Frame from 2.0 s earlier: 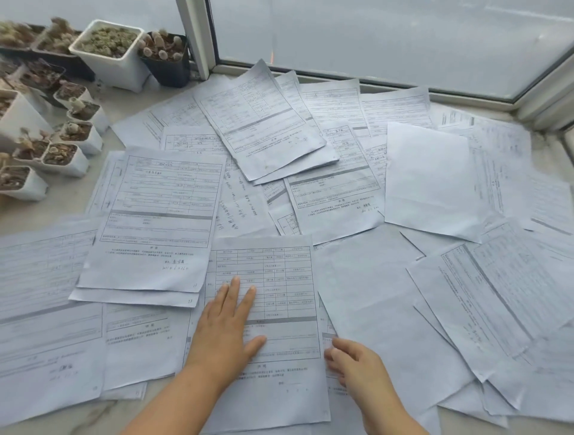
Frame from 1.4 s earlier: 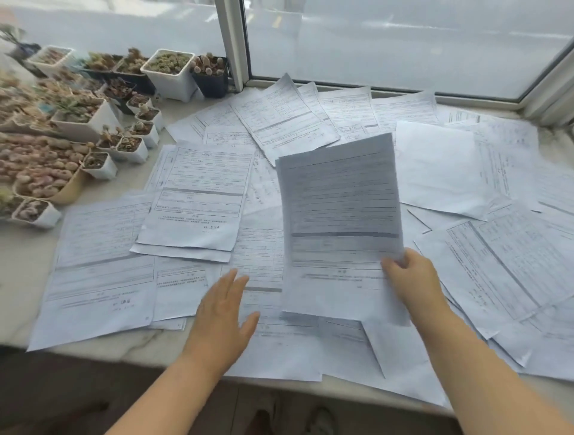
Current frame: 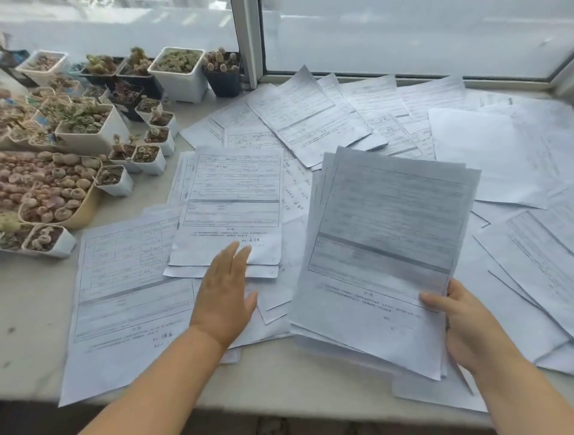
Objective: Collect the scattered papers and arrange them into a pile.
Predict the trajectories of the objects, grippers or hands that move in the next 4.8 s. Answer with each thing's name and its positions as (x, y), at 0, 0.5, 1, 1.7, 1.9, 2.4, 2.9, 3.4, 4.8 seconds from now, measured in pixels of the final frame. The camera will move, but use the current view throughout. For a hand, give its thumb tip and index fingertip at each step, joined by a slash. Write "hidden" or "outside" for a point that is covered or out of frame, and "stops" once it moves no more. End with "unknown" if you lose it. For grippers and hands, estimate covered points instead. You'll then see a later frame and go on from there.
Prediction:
stack of printed forms: (384, 260) (328, 263) (320, 268) (275, 294) (287, 305) (378, 267) (366, 282) (298, 294) (389, 293)
signed printed forms: (230, 208) (238, 191) (326, 256) (285, 283) hidden hidden hidden hidden hidden
printed form sheet: (130, 300) (130, 300) (130, 300) (136, 286) (219, 275) (382, 265) (370, 280) hidden hidden
few printed forms: (223, 268) (223, 268) (223, 268) (223, 268) (223, 268) (223, 268) (226, 264) (153, 264) (388, 287)
sheets with handwritten notes: (296, 197) (296, 197) (296, 197) (296, 197) (296, 197) (296, 197) (296, 197) (296, 197) (240, 205)
left hand: (255, 291)/(247, 248) (236, 248)/(248, 219) (278, 338)/(260, 284) (134, 357)/(141, 320) (210, 379)/(229, 326) (170, 311)/(145, 299) (207, 296)/(205, 289) (104, 323)/(113, 305) (218, 255)/(216, 244)
right hand: (419, 300)/(413, 279) (368, 284)/(355, 261) (350, 275)/(342, 264) (310, 299)/(300, 281) (304, 280)/(294, 283) (420, 298)/(413, 286) (408, 306)/(400, 292) (340, 310)/(328, 294) (435, 315)/(424, 301)

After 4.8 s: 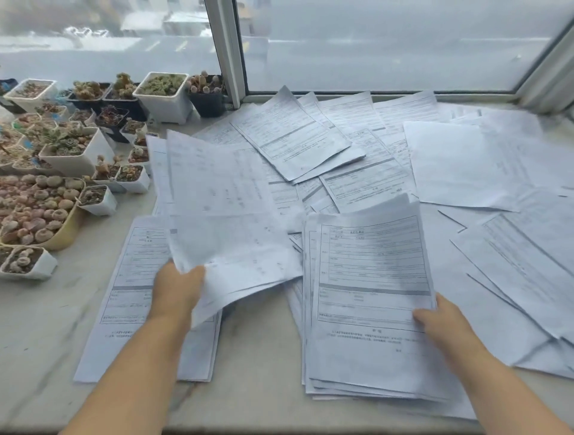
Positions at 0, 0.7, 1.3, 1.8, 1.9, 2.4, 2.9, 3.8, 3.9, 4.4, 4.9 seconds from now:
stack of printed forms: (372, 300) (337, 305) (330, 311) (339, 311) (324, 316) (406, 241) (368, 245) (381, 245) (384, 243) (379, 244) (395, 241)
sheets with handwritten notes: (224, 220) (333, 304) (318, 312) (360, 302) hidden hidden hidden hidden hidden hidden hidden
few printed forms: (139, 296) (139, 296) (172, 295) (290, 301) (324, 307) (401, 243) (368, 248) hidden hidden hidden hidden
printed form sheet: (235, 180) (235, 180) (235, 180) (235, 180) (235, 180) (235, 180) (255, 179) (385, 233) (389, 232) (384, 233) hidden
printed form sheet: hidden hidden hidden hidden hidden hidden hidden (262, 181) (262, 181) (256, 175) (366, 220)
left hand: (200, 269)/(197, 259) (186, 305)/(162, 292) (112, 339)/(110, 336) (233, 335)/(244, 321) (267, 332)/(275, 316) (211, 229)/(197, 219) (226, 222)/(222, 222) (310, 229)/(306, 226) (287, 231)/(264, 204) (248, 211)/(250, 194) (382, 283)/(399, 256)
right hand: (418, 321)/(407, 307) (377, 316)/(367, 303) (369, 318)/(361, 303) (366, 283)/(353, 292) (356, 310)/(351, 297) (442, 256)/(439, 242) (405, 254)/(398, 244) (413, 250)/(404, 241) (417, 248)/(409, 239) (414, 246)/(404, 239) (414, 234)/(402, 233)

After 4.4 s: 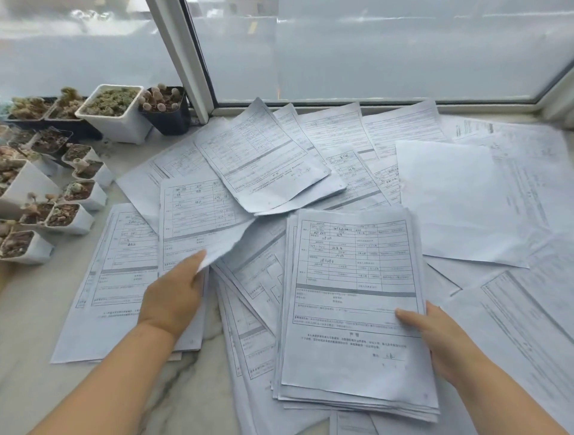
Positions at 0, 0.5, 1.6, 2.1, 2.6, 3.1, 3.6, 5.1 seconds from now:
stack of printed forms: (354, 307) (371, 310) (387, 295) (376, 311) (400, 270) (391, 267) (355, 287) (431, 285)
printed form sheet: (202, 229) (332, 293) (390, 293) hidden hidden hidden hidden hidden
pair of printed forms: (263, 157) (263, 157) (267, 157) (337, 225) (395, 262) (391, 261) (353, 286) hidden
bundle of printed forms: (256, 265) (256, 265) (256, 265) (256, 265) (256, 265) (242, 231) (186, 199) (448, 278)
printed form sheet: (338, 230) (338, 230) (338, 230) (338, 230) (338, 230) (338, 230) (338, 230) (320, 195)
left hand: (195, 268)/(201, 244) (347, 376)/(372, 336) (276, 208)/(277, 179) (292, 300)/(332, 261) (277, 307)/(272, 285) (263, 269)/(264, 275) (143, 228)/(150, 228) (291, 226)/(296, 220)
right hand: (395, 315)/(385, 302) (394, 305)/(381, 300) (429, 313)/(420, 300) (424, 278)/(400, 286) (418, 273)/(419, 278) (407, 283)/(401, 278) (392, 288)/(381, 280) (467, 295)/(461, 282)

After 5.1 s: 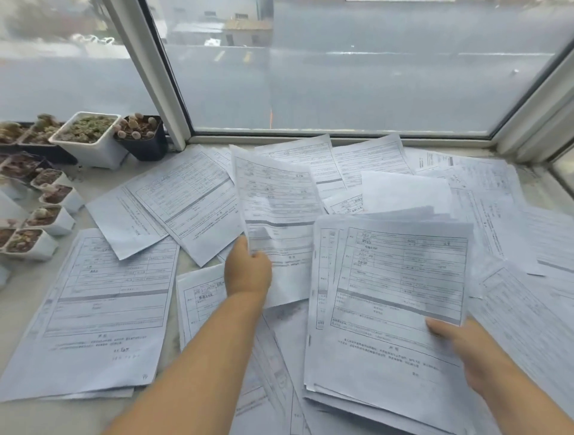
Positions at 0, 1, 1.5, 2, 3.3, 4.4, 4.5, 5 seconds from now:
stack of printed forms: (390, 314) (296, 332) (301, 332) (229, 351) outside (0, 300) (8, 327) (29, 381)
printed form sheet: (278, 224) (278, 321) (277, 323) (193, 348) hidden hidden hidden hidden
small sheaf of printed forms: (99, 314) (99, 314) outside outside hidden hidden hidden hidden
left hand: (251, 254)/(257, 248) (210, 329)/(195, 298) (106, 373)/(97, 344) (43, 432)/(74, 374) outside outside outside (19, 383)/(22, 352)
right hand: (422, 324)/(418, 311) (328, 338)/(325, 326) (329, 338)/(329, 325) (252, 363)/(249, 348) outside (80, 311)/(73, 301) (83, 326)/(79, 310) (179, 343)/(166, 337)

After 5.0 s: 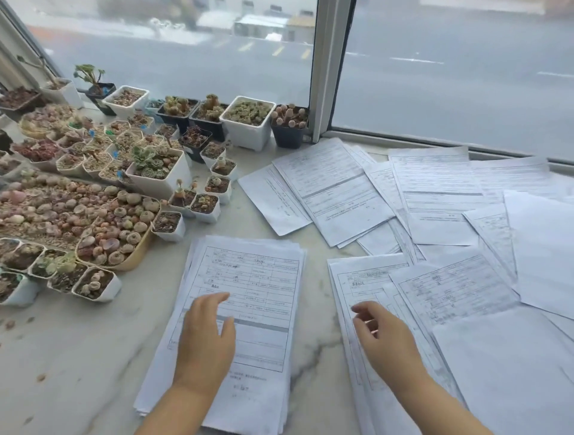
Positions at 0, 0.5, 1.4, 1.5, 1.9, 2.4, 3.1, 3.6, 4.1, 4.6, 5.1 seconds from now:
loose stack of printed forms: (372, 332) (410, 344) (331, 286) (360, 302) (380, 348) (394, 371) outside (417, 431) (398, 413) (365, 406) (368, 396)
blank white sheet: (511, 377) (511, 377) (511, 377) (511, 377) (553, 428) (557, 429) (433, 416) (383, 404) (365, 389) (339, 388) hidden
printed form sheet: hidden hidden hidden hidden outside outside outside outside outside (456, 374) (337, 373)
left hand: (227, 323)/(229, 298) (365, 350)/(367, 347) (293, 300)/(298, 292) (315, 318)/(318, 309) (329, 348)/(331, 340) (342, 374)/(343, 363) (395, 420)/(403, 422) (338, 413)/(342, 394) (323, 397)/(330, 389) (298, 390)/(305, 381) (310, 386)/(310, 374)
right hand: (356, 321)/(349, 314) (510, 376)/(521, 356) (491, 404)/(488, 375) outside/(489, 394) (502, 432)/(507, 386) (501, 421)/(507, 387) (386, 394)/(380, 410) outside outside (500, 427)/(486, 407) outside

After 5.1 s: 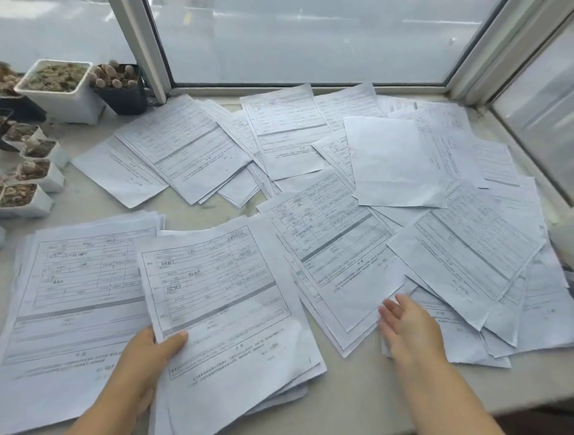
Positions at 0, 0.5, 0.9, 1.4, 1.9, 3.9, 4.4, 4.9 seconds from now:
loose stack of printed forms: (229, 323) (232, 322) (202, 305) (227, 289) (216, 273) hidden hidden (162, 269)
printed form sheet: (229, 318) (228, 318) (199, 302) hidden hidden hidden hidden hidden
fanned bundle of printed forms: (334, 256) (331, 239) (334, 226) (233, 280) (220, 269) hidden hidden hidden
several printed forms: (184, 148) (184, 148) (184, 148) (184, 148) (184, 148) hidden hidden (187, 282)
left hand: (185, 338)/(188, 327) (188, 337)/(193, 327) (173, 325)/(179, 317) (206, 312)/(205, 301) (193, 302)/(194, 293) unknown
right hand: (393, 296)/(388, 293) (362, 270)/(358, 279) (336, 273)/(332, 261) (243, 333)/(252, 327) (330, 174)/(315, 195) unknown

